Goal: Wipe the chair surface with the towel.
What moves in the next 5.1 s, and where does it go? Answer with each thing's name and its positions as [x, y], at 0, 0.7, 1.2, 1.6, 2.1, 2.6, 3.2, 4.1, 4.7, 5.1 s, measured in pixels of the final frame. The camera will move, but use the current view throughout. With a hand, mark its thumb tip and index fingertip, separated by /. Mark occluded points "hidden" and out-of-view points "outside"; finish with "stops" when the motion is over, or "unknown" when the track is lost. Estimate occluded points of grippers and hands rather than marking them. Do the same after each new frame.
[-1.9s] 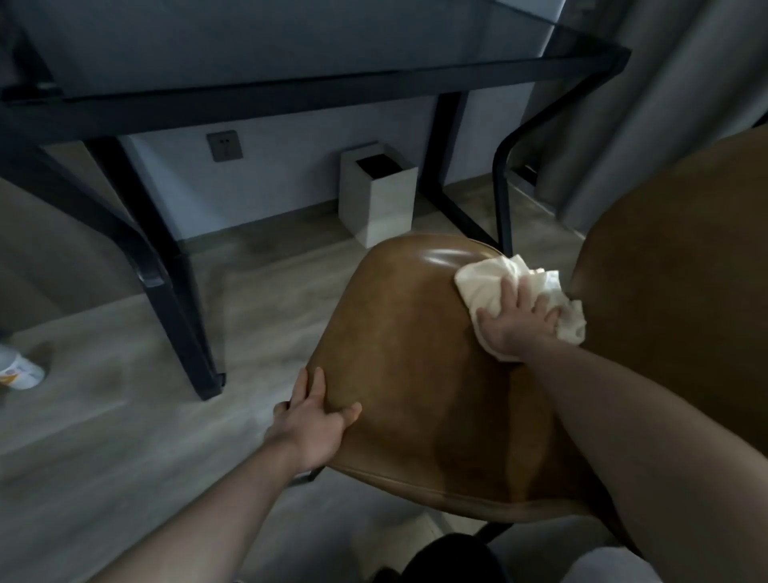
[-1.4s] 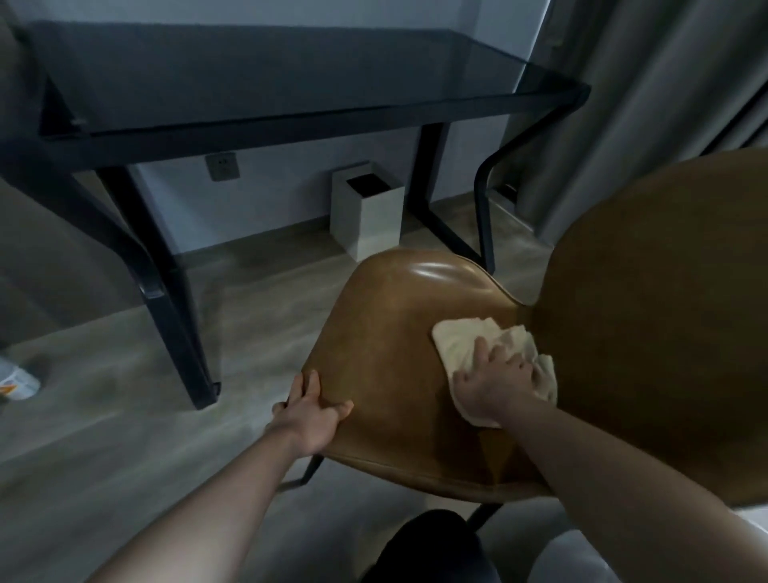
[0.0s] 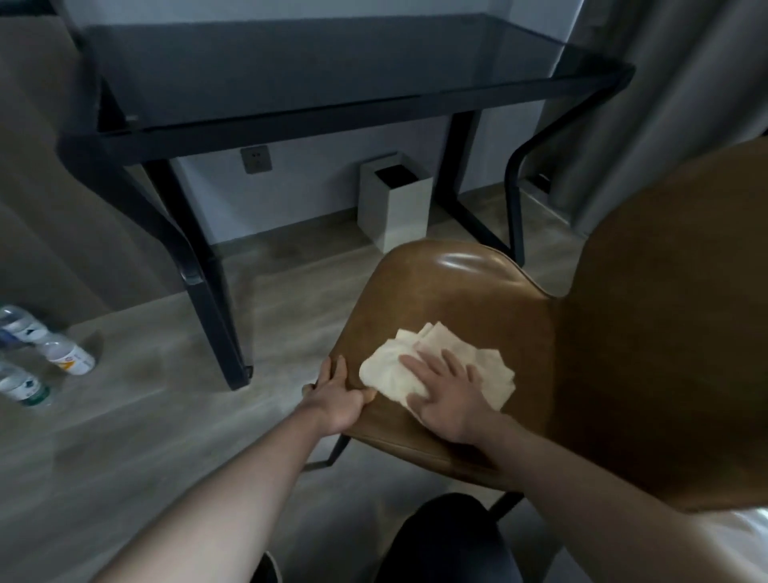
cream towel: [434, 365] [393, 293] [411, 350] [471, 387] [493, 310] [504, 394] [477, 350] [477, 429] [387, 337] [419, 271]
brown leather chair: [552, 367] [552, 367] [552, 367] [552, 367] [552, 367] [552, 367] [552, 367] [555, 368] [509, 320] [561, 343]
left hand: [374, 384]/[342, 353] [352, 382]/[338, 351] [354, 381]/[344, 349] [353, 385]/[337, 356] [353, 381]/[339, 352] [357, 385]/[337, 356] [355, 379]/[340, 349] [355, 413]/[357, 425] [290, 285]/[294, 299] [234, 301]/[255, 291]
right hand: [407, 390]/[400, 351] [365, 312]/[361, 283] [383, 374]/[377, 340] [439, 401]/[446, 362] [456, 315]/[477, 289] [460, 402]/[493, 371] [424, 357]/[452, 320] [448, 442]/[447, 409] [364, 326]/[368, 310] [440, 228]/[431, 218]

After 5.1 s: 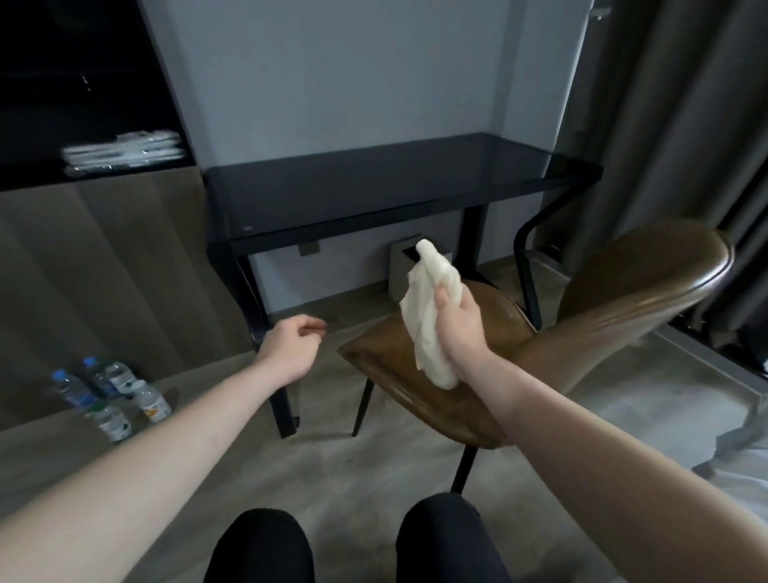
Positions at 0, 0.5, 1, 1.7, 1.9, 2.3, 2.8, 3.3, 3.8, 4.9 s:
cream towel: [430, 313] [625, 195] [746, 114] [531, 265] [577, 253] [514, 272] [579, 251] [507, 269] [581, 247] [439, 341]
brown leather chair: [522, 355] [539, 373] [495, 348] [454, 339] [457, 335] [449, 343] [457, 330] [447, 341] [457, 329] [463, 310]
left hand: [317, 334]/[330, 327] [565, 367]/[540, 329] [467, 322]/[459, 299] [410, 312]/[409, 293] [411, 306]/[408, 283] [406, 313]/[409, 300] [411, 304]/[411, 286] [407, 310]/[410, 297] [408, 305]/[406, 282] [394, 307]/[412, 292]
right hand: [440, 286]/[436, 281] [666, 169]/[661, 141] outside [524, 252]/[525, 233] [582, 214]/[579, 230] [488, 263]/[487, 241] [574, 199]/[571, 202] [489, 268]/[493, 237] [597, 199]/[584, 194] [413, 338]/[476, 334]

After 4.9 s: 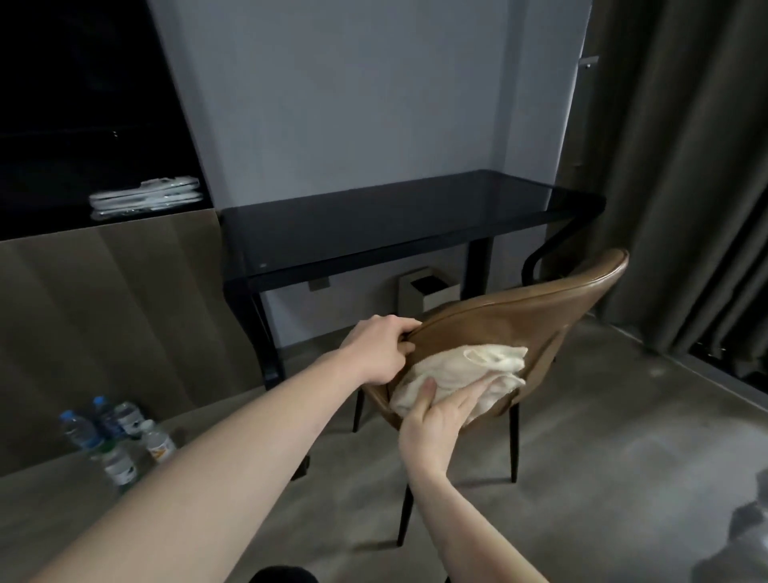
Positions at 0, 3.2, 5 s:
cream towel: [458, 375] [490, 397] [546, 322]
brown leather chair: [480, 343] [493, 354] [449, 393]
left hand: [412, 342]/[429, 325] [495, 276]/[447, 320] [419, 295]/[392, 324]
right hand: [432, 372]/[496, 368] [507, 368]/[488, 379] [557, 298]/[539, 296]

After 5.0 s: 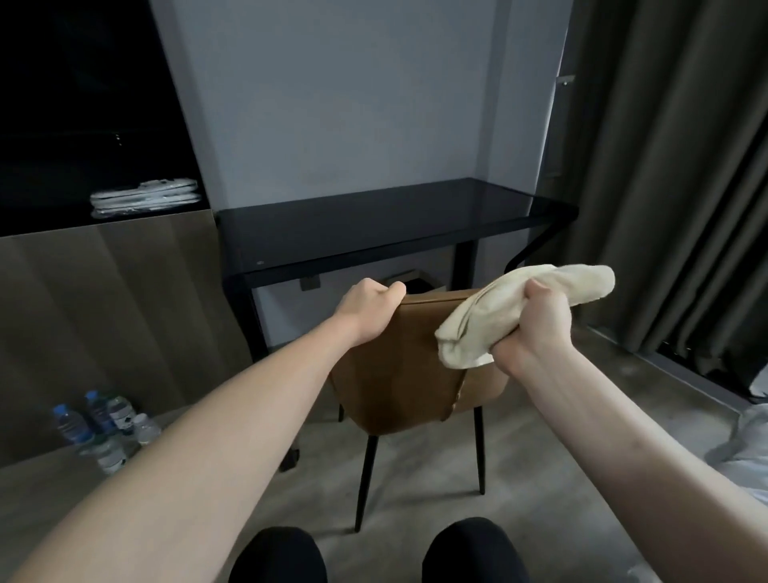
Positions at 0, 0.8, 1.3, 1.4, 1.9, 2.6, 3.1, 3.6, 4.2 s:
cream towel: [510, 309] [466, 404] [526, 281] [518, 280] [549, 270] [485, 347] [525, 336] [482, 351] [513, 359]
brown leather chair: [426, 367] [436, 349] [428, 361] [428, 359] [440, 342] [436, 348] [446, 338] [435, 349] [445, 340]
left hand: [401, 284]/[378, 308] [394, 285]/[371, 307] [461, 273]/[453, 302] [459, 272]/[448, 287] [462, 268]/[426, 295] stops
right hand: [518, 288]/[505, 287] [474, 384]/[460, 379] [517, 277]/[556, 257] [502, 262]/[522, 231] [561, 258]/[550, 254] [505, 328]/[515, 334] [561, 298]/[530, 302] [497, 326]/[520, 334] [536, 328]/[517, 332]

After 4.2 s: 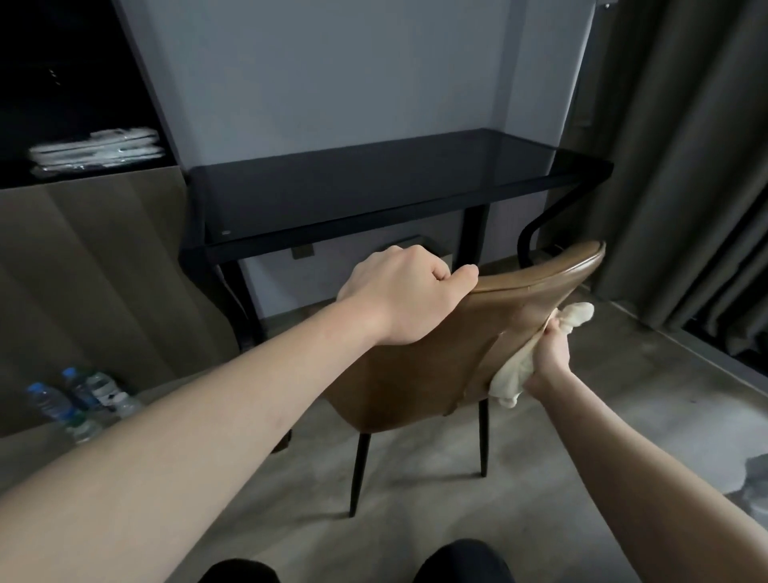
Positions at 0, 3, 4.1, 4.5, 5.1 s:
cream towel: [530, 356] [348, 453] [501, 375] [493, 405] [501, 397]
brown leather chair: [444, 355] [383, 342] [429, 362] [454, 362] [449, 357]
left hand: [471, 257]/[417, 297] [399, 267]/[346, 308] [442, 259]/[387, 314] [571, 271]/[510, 300] [551, 285]/[518, 298]
right hand: [562, 320]/[536, 322] [368, 436]/[363, 433] [522, 344]/[530, 340] [516, 375]/[505, 384] [522, 371]/[519, 373]

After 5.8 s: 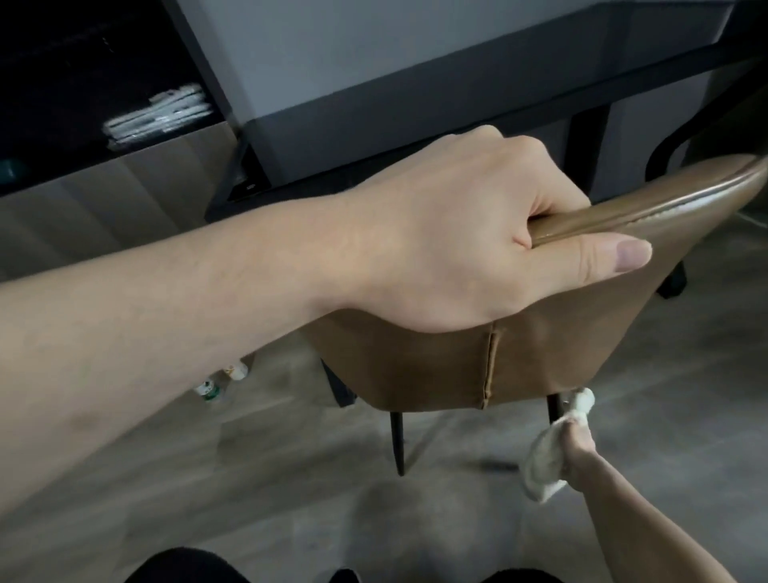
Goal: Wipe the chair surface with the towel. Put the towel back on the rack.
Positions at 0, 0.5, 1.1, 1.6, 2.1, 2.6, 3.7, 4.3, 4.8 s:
cream towel: [554, 450] [554, 407] [664, 292] [591, 198] [671, 156] [649, 126] outside outside outside
brown leather chair: [486, 327] [485, 336] [406, 369] [386, 368] [392, 358] [396, 302] outside [506, 345] [506, 345]
left hand: [646, 227]/[514, 273] [677, 199]/[508, 257] [537, 118]/[558, 213] [274, 218]/[274, 283] [274, 213]/[293, 283] [323, 187]/[322, 252] outside outside outside
right hand: [579, 402]/[547, 423] [581, 370]/[565, 367] [734, 228]/[694, 258] [502, 271]/[475, 155] [693, 86]/[667, 98] [538, 103]/[564, 170] outside outside outside

